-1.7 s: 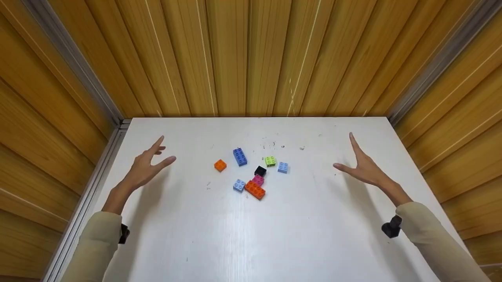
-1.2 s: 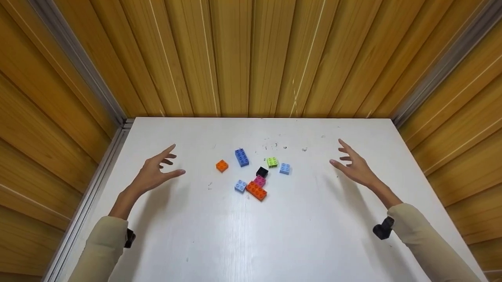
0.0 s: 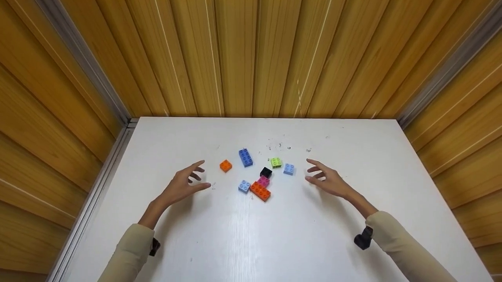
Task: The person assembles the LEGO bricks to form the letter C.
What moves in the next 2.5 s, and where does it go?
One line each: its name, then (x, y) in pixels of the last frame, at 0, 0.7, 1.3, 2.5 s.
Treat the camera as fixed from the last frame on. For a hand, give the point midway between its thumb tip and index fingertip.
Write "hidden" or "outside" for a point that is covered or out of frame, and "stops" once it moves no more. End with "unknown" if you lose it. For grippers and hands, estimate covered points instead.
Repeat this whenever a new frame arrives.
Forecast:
left hand: (212, 177) (224, 182) (244, 188) (261, 194)
right hand: (311, 173) (296, 178) (280, 190) (271, 200)

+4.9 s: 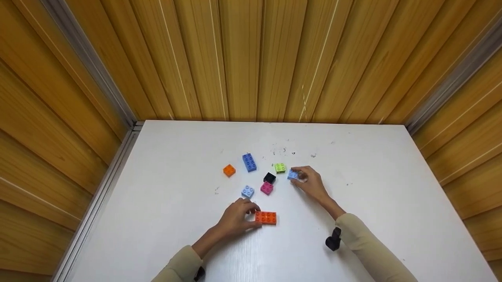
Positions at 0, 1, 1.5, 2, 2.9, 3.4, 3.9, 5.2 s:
light blue square brick: (293, 175) (294, 188) (292, 202) (282, 214) (281, 215) stops
left hand: (265, 221) (265, 221) (265, 220) (265, 219) (265, 220) (265, 220) (265, 219) (254, 197)
right hand: (297, 177) (297, 190) (295, 204) (284, 216) (282, 220) (279, 217) stops

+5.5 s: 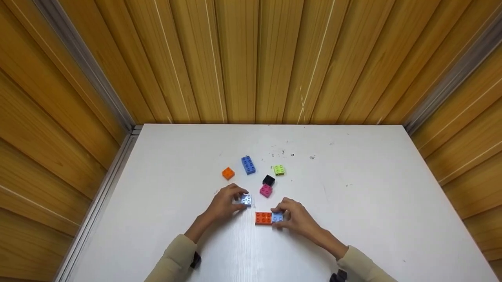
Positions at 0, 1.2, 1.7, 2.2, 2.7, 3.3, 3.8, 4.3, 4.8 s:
light blue square brick: (246, 200) (254, 213) stops
orange square brick: (227, 173) (227, 173) (227, 173) (227, 173) (227, 173) (228, 173) (228, 173) (233, 178) (241, 182)
left hand: (252, 202) (260, 217) (260, 218) (262, 218) (262, 219) (234, 179) (231, 177) (237, 182) (246, 185)

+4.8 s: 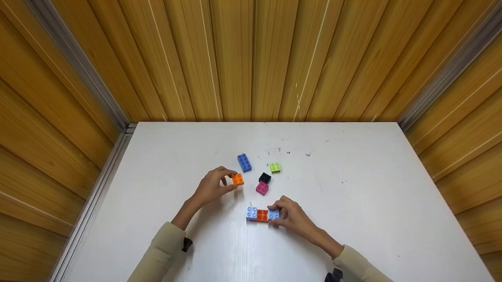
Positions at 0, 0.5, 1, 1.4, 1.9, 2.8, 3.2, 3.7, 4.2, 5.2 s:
orange square brick: (238, 179) (248, 199) (251, 209) stops
pink square brick: (262, 189) (262, 189) (262, 189) (262, 189) (262, 189) (262, 189) (262, 189) (262, 191) (244, 188) (236, 191)
left hand: (242, 183) (252, 202) (254, 213) (254, 214) (255, 215) (257, 200) (258, 191) (265, 193) (247, 191) (240, 195)

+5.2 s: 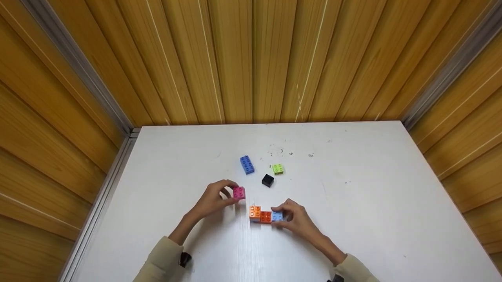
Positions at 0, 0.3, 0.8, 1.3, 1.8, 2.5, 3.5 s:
pink square brick: (239, 193) (252, 202) (254, 209) stops
left hand: (243, 197) (256, 206) (260, 213) (259, 213) (259, 214) (259, 214) (270, 181)

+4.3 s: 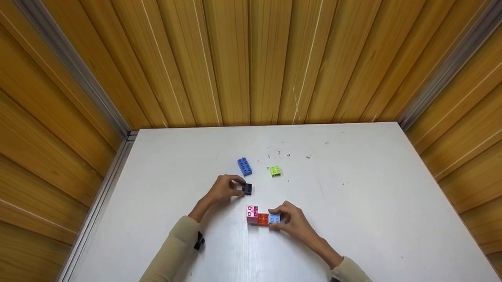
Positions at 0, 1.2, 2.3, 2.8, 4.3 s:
black square brick: (247, 189) (236, 189) (252, 209) stops
left hand: (249, 191) (239, 193) (256, 211) stops
right hand: (273, 222) (274, 222) (273, 222) (273, 222) (267, 178)

